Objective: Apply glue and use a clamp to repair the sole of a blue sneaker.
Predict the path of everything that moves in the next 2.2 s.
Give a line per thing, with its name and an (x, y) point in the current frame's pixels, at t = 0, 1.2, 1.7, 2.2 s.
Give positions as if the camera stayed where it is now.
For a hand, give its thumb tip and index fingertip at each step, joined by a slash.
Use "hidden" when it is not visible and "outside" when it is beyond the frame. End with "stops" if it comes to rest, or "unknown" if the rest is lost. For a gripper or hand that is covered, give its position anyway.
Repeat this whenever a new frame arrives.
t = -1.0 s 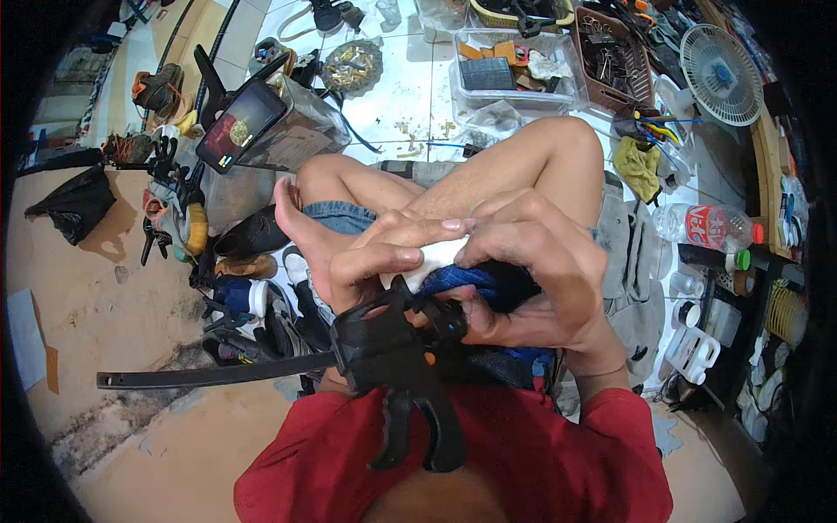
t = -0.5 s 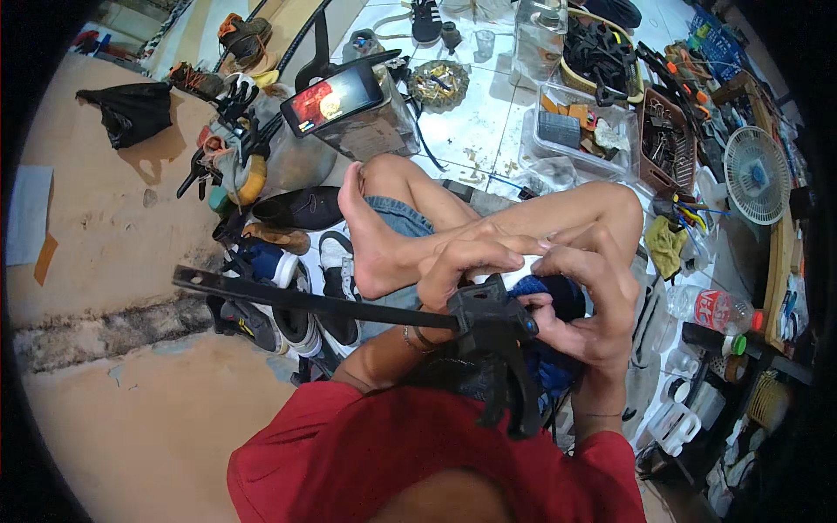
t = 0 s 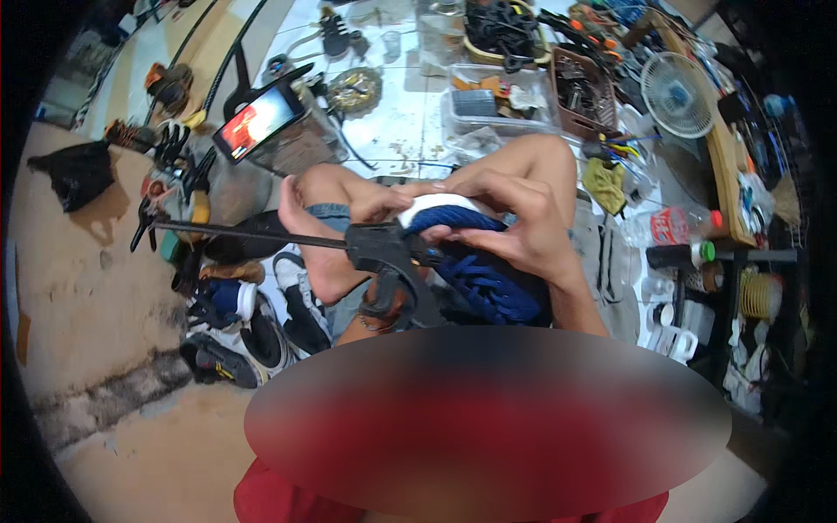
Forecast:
blue sneaker with white sole: (479, 268) (454, 251) (477, 245) (476, 252)
black bar clamp: (382, 254) (338, 185) (388, 188) (401, 207)
black binder clip: hidden (583, 80) (644, 122) (592, 186)
left hand: (436, 232)/(360, 184) (389, 179)/(391, 188) (424, 197)/(411, 181) (444, 204)/(433, 177)
right hand: (455, 241)/(465, 197) (586, 85)/(592, 76) (654, 114)/(652, 106) (608, 186)/(612, 165)

